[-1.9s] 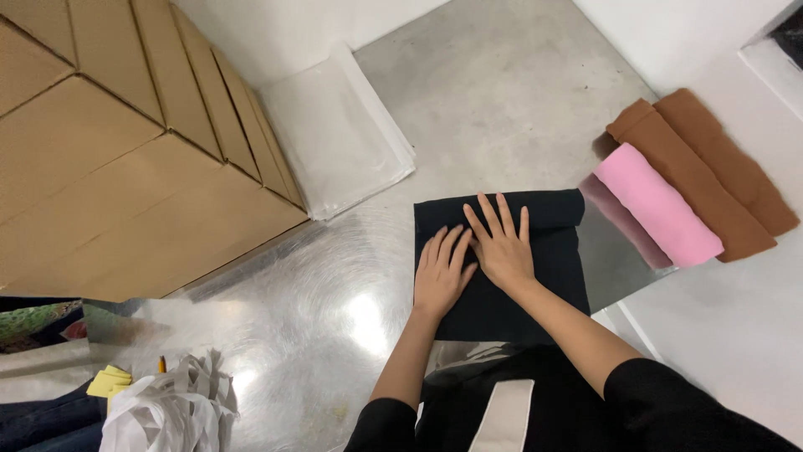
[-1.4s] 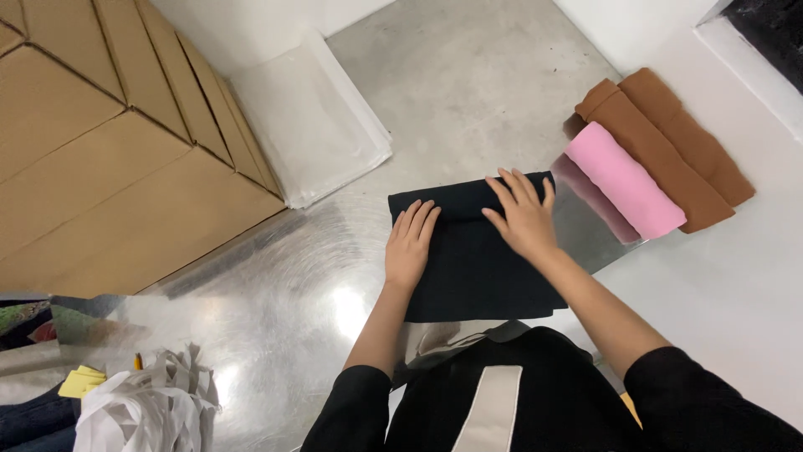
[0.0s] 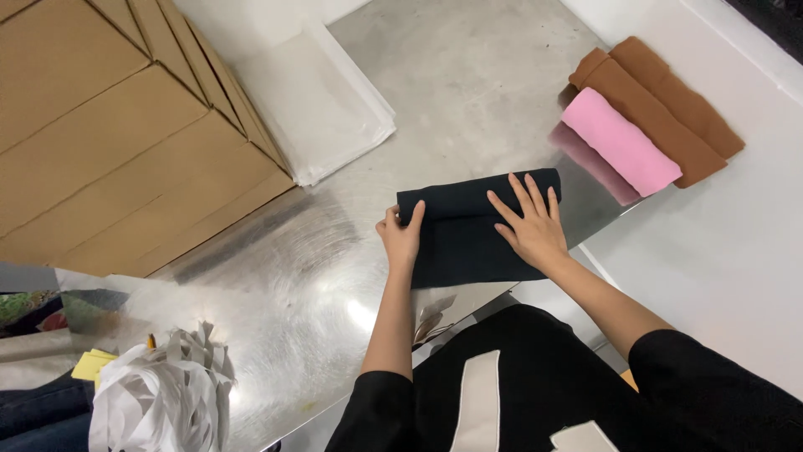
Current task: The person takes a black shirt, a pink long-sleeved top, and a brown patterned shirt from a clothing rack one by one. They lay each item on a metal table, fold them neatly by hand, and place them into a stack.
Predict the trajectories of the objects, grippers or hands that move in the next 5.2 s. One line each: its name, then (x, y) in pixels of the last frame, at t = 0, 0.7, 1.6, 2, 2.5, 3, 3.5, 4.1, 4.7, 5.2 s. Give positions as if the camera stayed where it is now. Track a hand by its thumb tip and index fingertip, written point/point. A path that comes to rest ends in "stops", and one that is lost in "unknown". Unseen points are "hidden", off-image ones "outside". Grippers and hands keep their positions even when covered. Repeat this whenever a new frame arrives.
black shirt: (477, 231) (480, 239) (478, 245) (486, 248) (462, 224) (478, 227) (467, 233) (674, 92) (697, 71) (691, 61)
left hand: (421, 203)/(403, 208) (412, 244)/(394, 234) (380, 237)/(380, 237) (434, 255)/(424, 234) (404, 239)/(394, 232) (440, 251)/(427, 219) (429, 273)/(420, 231) (606, 70)/(570, 67) (647, 29)/(613, 35) (631, 36)/(596, 39)
right hand: (496, 222)/(486, 193) (485, 228)/(481, 194) (480, 263)/(480, 226) (531, 237)/(529, 211) (513, 232)/(511, 199) (509, 244)/(510, 206) (506, 243)/(507, 209) (712, 131)/(739, 109) (731, 101)/(745, 105) (741, 100)/(760, 65)

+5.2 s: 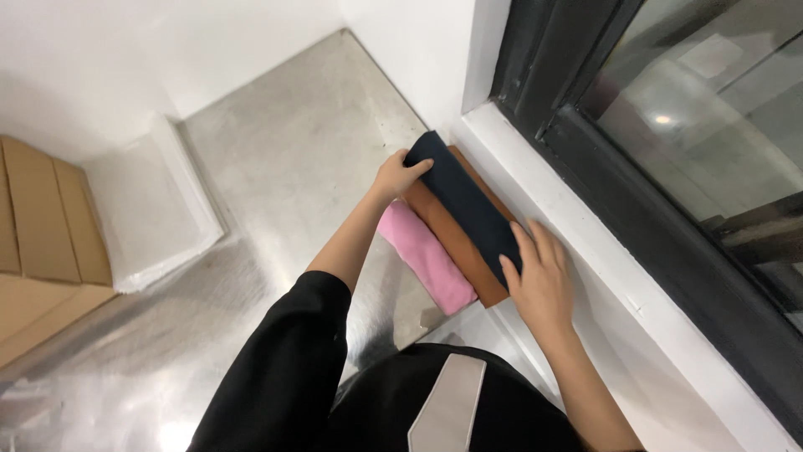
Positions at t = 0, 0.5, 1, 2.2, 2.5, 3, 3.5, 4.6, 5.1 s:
left hand: (435, 161)/(417, 155) (357, 226)/(332, 203) (286, 369)/(267, 349) outside outside unknown
right hand: (503, 256)/(517, 222) (452, 243)/(455, 206) (317, 380)/(309, 355) outside outside unknown

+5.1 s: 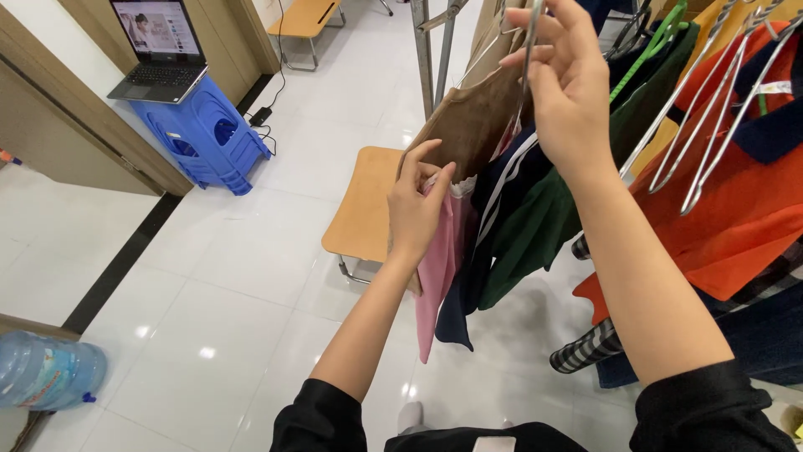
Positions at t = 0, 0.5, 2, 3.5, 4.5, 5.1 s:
pink long-sleeved top with lace collar: (442, 251) (446, 250) outside outside outside outside
left hand: (450, 167)/(440, 146) (446, 181)/(449, 171) outside outside outside outside
right hand: (536, 58)/outside (543, 69)/outside outside unknown

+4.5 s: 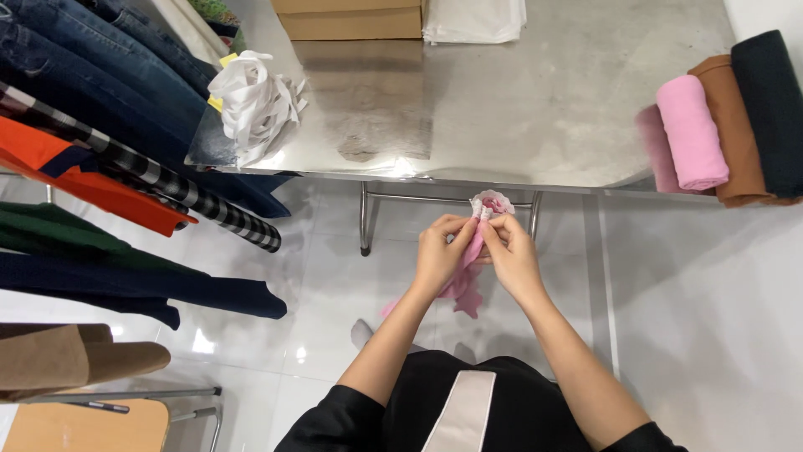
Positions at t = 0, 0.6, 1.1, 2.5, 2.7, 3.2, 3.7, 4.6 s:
pink long-sleeved top with lace collar: (469, 261) (477, 249) (488, 256) (415, 195) (396, 188) (410, 200) (539, 244) (756, 364)
left hand: (475, 223)/(480, 220) (499, 234)/(493, 213) (494, 226)/(506, 205) (405, 181)/(409, 168) (393, 182)/(398, 172) (396, 190)/(407, 193) (483, 245)/(488, 242) (566, 238)/(572, 238)
right hand: (483, 225)/(481, 227) (503, 220)/(492, 218) (498, 209)/(515, 169) (426, 152)/(425, 158) (408, 142)/(406, 151) (449, 153)/(436, 157) (604, 216)/(591, 212) outside

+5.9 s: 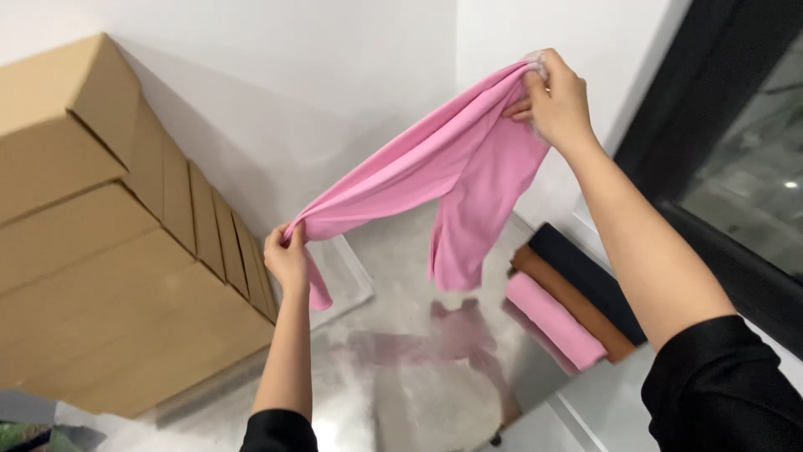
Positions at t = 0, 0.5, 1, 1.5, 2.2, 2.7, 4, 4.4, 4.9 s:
pink long-sleeved top with lace collar: (467, 163) (431, 139) (455, 133) (459, 279) (457, 307) (461, 311) (454, 295) (452, 273) (467, 272)
left hand: (299, 225)/(297, 225) (267, 190)/(268, 200) (299, 166)/(301, 165) (336, 243)/(334, 245) (312, 271)/(311, 281) (319, 282)/(316, 291) (301, 230)/(299, 234) (385, 171)/(386, 170) (450, 212)/(452, 205)
right hand: (530, 73)/(521, 74) (472, 62)/(479, 75) (490, 58)/(486, 60) (477, 325)/(478, 317) (465, 385)/(456, 368) (433, 378)/(420, 355) (456, 376)/(442, 364) (472, 373)/(464, 361) (476, 371)/(474, 352)

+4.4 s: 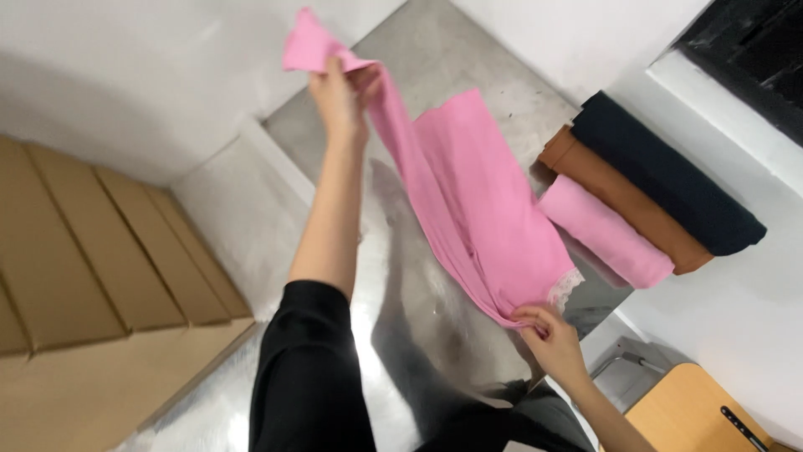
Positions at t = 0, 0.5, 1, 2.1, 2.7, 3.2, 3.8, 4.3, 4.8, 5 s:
pink long-sleeved top with lace collar: (483, 213) (497, 198) (493, 206) (477, 224) (466, 237) (409, 289) (356, 338) (360, 334) (381, 341) (381, 359)
left hand: (337, 59)/(336, 56) (458, 107)/(457, 91) (478, 260)/(473, 256) (441, 261)/(433, 250) (461, 346)/(443, 304) (334, 399)/(342, 364) (414, 304)/(389, 286) (431, 283)/(385, 273) (421, 283)/(412, 264) (337, 376)/(349, 348)
right hand: (524, 328)/(512, 316) (529, 325)/(520, 298) (505, 311)/(516, 297) (489, 353)/(487, 332) (502, 336)/(494, 322) (459, 337)/(450, 320) (489, 243)/(503, 213) (498, 222)/(500, 212) (480, 232)/(461, 194) (385, 355)/(360, 322)

